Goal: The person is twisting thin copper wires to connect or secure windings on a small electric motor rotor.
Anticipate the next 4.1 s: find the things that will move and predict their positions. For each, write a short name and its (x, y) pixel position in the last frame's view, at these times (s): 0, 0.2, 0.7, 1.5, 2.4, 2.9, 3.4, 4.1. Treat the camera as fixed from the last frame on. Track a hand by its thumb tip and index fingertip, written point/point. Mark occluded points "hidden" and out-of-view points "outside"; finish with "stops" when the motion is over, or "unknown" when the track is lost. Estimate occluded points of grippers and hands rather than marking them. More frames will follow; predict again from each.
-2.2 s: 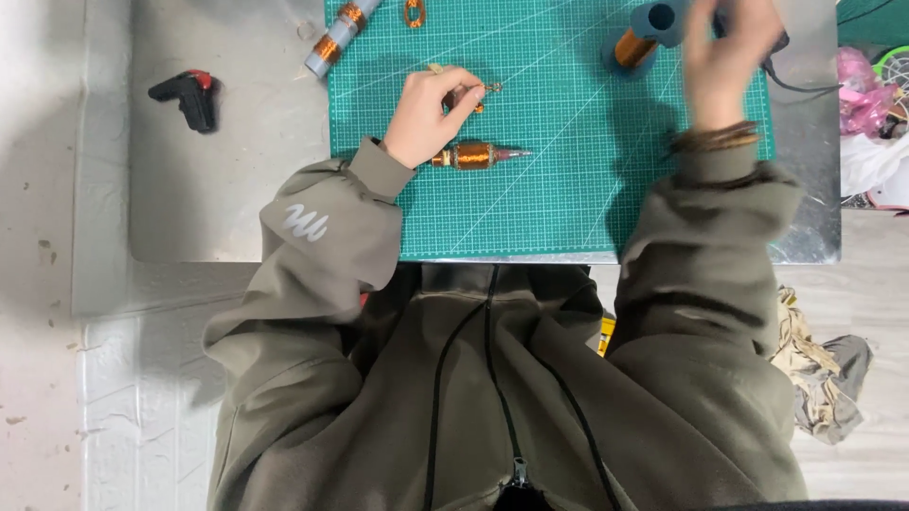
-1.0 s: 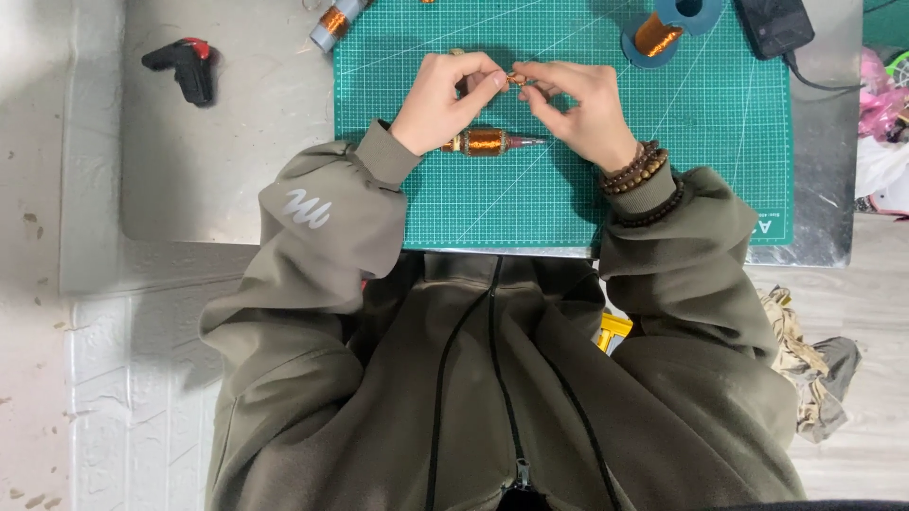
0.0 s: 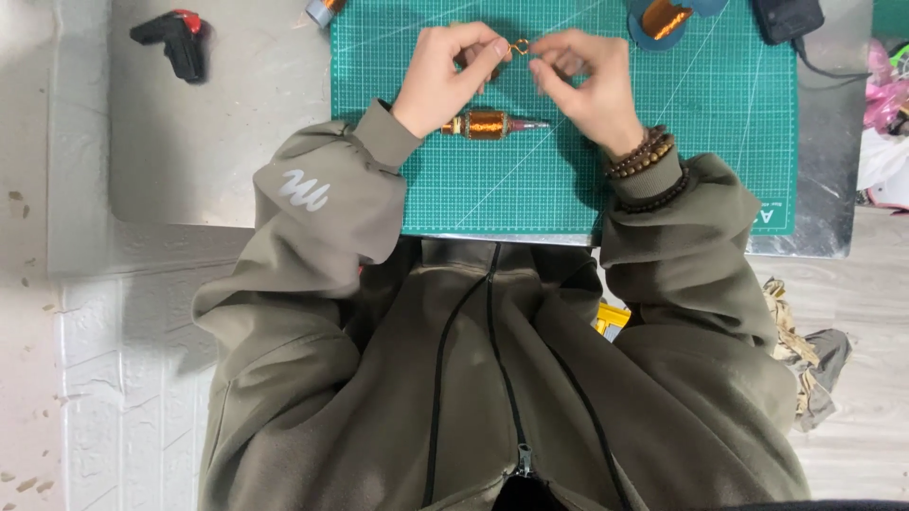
small copper wire coil: (520, 47) (523, 52) (522, 52) (528, 70) (532, 78) (531, 79) (530, 80) (529, 90)
left hand: (506, 48)/(510, 62) (512, 51)/(515, 62) (514, 67)/(518, 38) (519, 71)/(519, 56) (524, 74)/(520, 73) (523, 82)/(515, 83) (517, 89)/(511, 84) (514, 79)/(526, 76)
right hand: (532, 60)/(530, 51) (527, 59)/(524, 61) (536, 55)/(535, 74) (529, 77)/(526, 89) (532, 77)/(532, 80) (530, 83)/(525, 91) stops

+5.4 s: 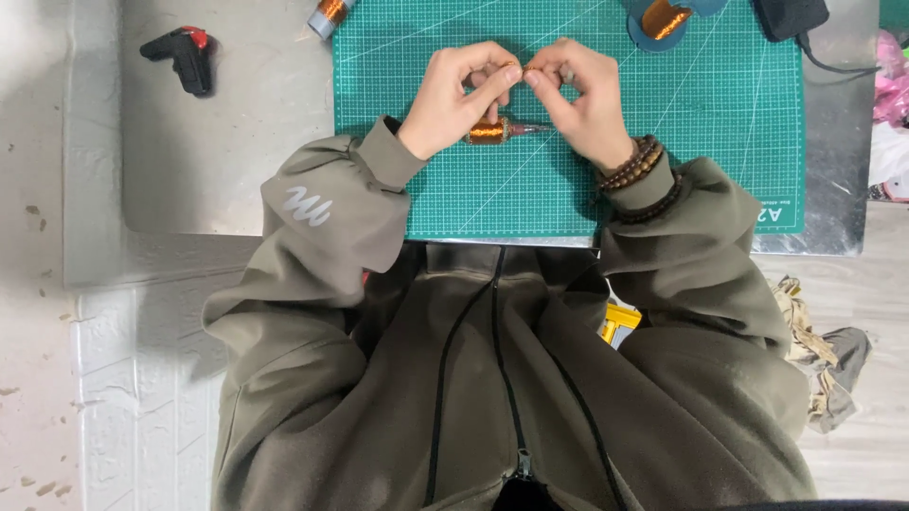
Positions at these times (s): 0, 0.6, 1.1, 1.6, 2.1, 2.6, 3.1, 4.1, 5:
small copper wire coil: (523, 70) (519, 78) (517, 86) (521, 90) (527, 85) (516, 92) (517, 76) stops
left hand: (518, 71)/(519, 84) (510, 65)/(504, 98) (513, 72)/(501, 108) (515, 73)/(496, 106) (517, 74)/(501, 105) (520, 72)/(492, 114) (511, 69)/(503, 94) (512, 75)/(487, 101) (508, 78)/(518, 58)
right hand: (526, 72)/(530, 73) (518, 89)/(521, 71) (515, 102)/(523, 86) (516, 92)/(521, 78) (519, 86)/(523, 84) (516, 80)/(537, 98) (519, 81)/(514, 77) (513, 83)/(523, 87) (521, 79)/(524, 78)

